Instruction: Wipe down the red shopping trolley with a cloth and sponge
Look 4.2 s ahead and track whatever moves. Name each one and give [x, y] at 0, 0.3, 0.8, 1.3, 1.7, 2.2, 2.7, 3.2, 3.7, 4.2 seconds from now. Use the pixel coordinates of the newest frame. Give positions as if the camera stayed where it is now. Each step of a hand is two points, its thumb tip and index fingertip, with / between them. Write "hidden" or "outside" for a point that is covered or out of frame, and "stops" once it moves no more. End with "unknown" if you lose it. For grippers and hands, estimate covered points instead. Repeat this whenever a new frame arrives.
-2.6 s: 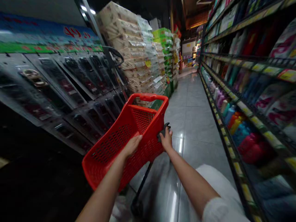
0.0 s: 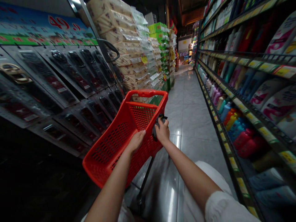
red shopping trolley: [130, 134] [131, 135] [131, 134] [133, 133] [133, 133] [133, 133] [135, 131] [135, 132] [136, 130] [136, 129]
grey cloth and sponge: [159, 125] [162, 127] [163, 128] [159, 125] [154, 133] [153, 137] [156, 136] [156, 136] [159, 134] [153, 140]
left hand: [147, 131]/[150, 136] [148, 131]/[150, 136] [147, 130]/[151, 135] [147, 129]/[153, 135] [149, 129]/[152, 132] [149, 130]/[152, 133] [150, 129]/[152, 133] [150, 128]/[153, 133] [151, 128]/[154, 132] [153, 126]/[154, 132]
right hand: [157, 126]/[158, 118] [161, 131]/[159, 123] [165, 133]/[161, 125] [160, 125]/[159, 120] [154, 134]/[153, 125] [152, 140]/[150, 132] [155, 141]/[152, 134] [156, 140]/[151, 135] [160, 134]/[159, 128] [152, 145]/[150, 135]

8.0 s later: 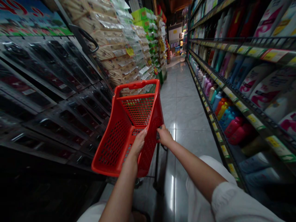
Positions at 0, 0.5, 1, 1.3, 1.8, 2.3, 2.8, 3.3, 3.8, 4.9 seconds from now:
grey cloth and sponge: [160, 135] [159, 127] [158, 127] [157, 129] [159, 132] [160, 134] [156, 130] [150, 127] [146, 135] [156, 127]
left hand: [148, 130]/[151, 126] [149, 129]/[153, 124] [149, 129]/[152, 125] [149, 128]/[152, 124] [150, 126]/[153, 123] [149, 127]/[152, 123] [148, 123]/[152, 122] [143, 122]/[151, 123] [143, 124]/[149, 126] [144, 139]/[149, 140]
right hand: [160, 138]/[158, 131] [158, 126]/[162, 122] [159, 133]/[159, 124] [157, 133]/[157, 125] [157, 127]/[158, 126] [156, 132]/[159, 128] [153, 134]/[156, 126] [153, 130]/[145, 123] [150, 138]/[142, 132] [157, 132]/[157, 120]

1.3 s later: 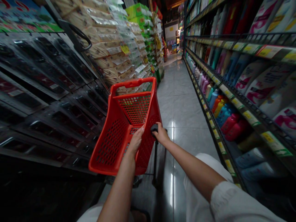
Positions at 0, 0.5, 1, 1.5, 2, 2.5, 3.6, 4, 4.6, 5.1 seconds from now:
red shopping trolley: [129, 126] [129, 125] [130, 125] [130, 124] [130, 126] [129, 127] [129, 125] [130, 125] [131, 122] [132, 120]
grey cloth and sponge: [154, 129] [156, 131] [157, 134] [153, 130] [146, 127] [143, 136] [153, 126] [148, 139] [155, 123] [155, 121]
left hand: [146, 128]/[149, 124] [146, 126]/[149, 122] [145, 127]/[149, 123] [144, 123]/[149, 122] [140, 122]/[148, 123] [140, 124]/[146, 126] [141, 139]/[146, 140] [142, 140]/[146, 140] [144, 137]/[149, 136] [145, 135]/[150, 135]
right hand: [154, 133]/[154, 125] [155, 126]/[155, 125] [154, 132]/[156, 128] [150, 133]/[153, 125] [150, 130]/[142, 123] [147, 138]/[139, 132] [154, 132]/[154, 120] [146, 142]/[145, 134] [153, 128]/[154, 119] [154, 125]/[154, 117]

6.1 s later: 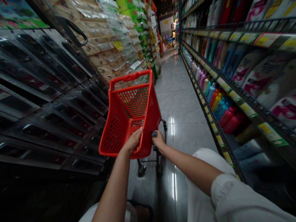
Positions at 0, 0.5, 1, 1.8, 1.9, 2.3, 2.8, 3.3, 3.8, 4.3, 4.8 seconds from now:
grey cloth and sponge: [154, 135] [154, 139] [153, 142] [152, 147] [153, 146] [154, 128] [152, 130] [141, 138] [153, 140] [171, 128] [173, 142]
left hand: [144, 128]/[149, 128] [145, 125]/[150, 127] [145, 124]/[149, 126] [145, 123]/[149, 126] [145, 123]/[149, 126] [145, 124]/[149, 126] [140, 126]/[145, 129] [122, 140]/[120, 149] [133, 142]/[130, 148] [159, 140]/[154, 146] [161, 142]/[149, 151]

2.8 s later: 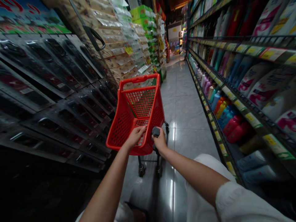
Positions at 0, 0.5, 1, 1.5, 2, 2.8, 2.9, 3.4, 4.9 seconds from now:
red shopping trolley: [137, 115] [137, 117] [138, 121] [141, 119] [141, 120] [134, 120] [133, 121] [130, 121] [126, 122]
grey cloth and sponge: [156, 132] [144, 138] [156, 141] [174, 131] [175, 145] [175, 131] [175, 138] [172, 140] [168, 131]
left hand: [145, 127]/[149, 130] [126, 139]/[123, 148] [137, 141]/[133, 148] [162, 142]/[156, 148] [165, 144]/[152, 151] [164, 140]/[155, 151] [164, 141]/[154, 151] [162, 139]/[154, 149] [157, 121]/[171, 134]
right hand: [152, 136]/[155, 126] [147, 143]/[140, 134] [160, 145]/[150, 139] [175, 135]/[170, 127] [174, 144]/[172, 141] [173, 135]/[174, 128] [172, 139]/[172, 133] [171, 140]/[168, 136] [169, 139]/[162, 128]

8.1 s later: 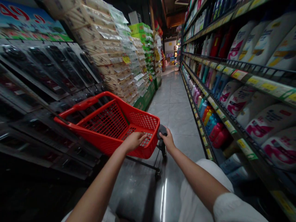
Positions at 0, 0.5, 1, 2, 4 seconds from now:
red shopping trolley: [116, 126] [113, 129] [112, 129] [113, 129] [110, 133]
grey cloth and sponge: [162, 132] hidden hidden [161, 143] [166, 131]
left hand: [149, 136]/[148, 141] [139, 139]/[135, 146] [140, 137]/[136, 142] [147, 134]/[143, 139] [151, 137]/[146, 143]

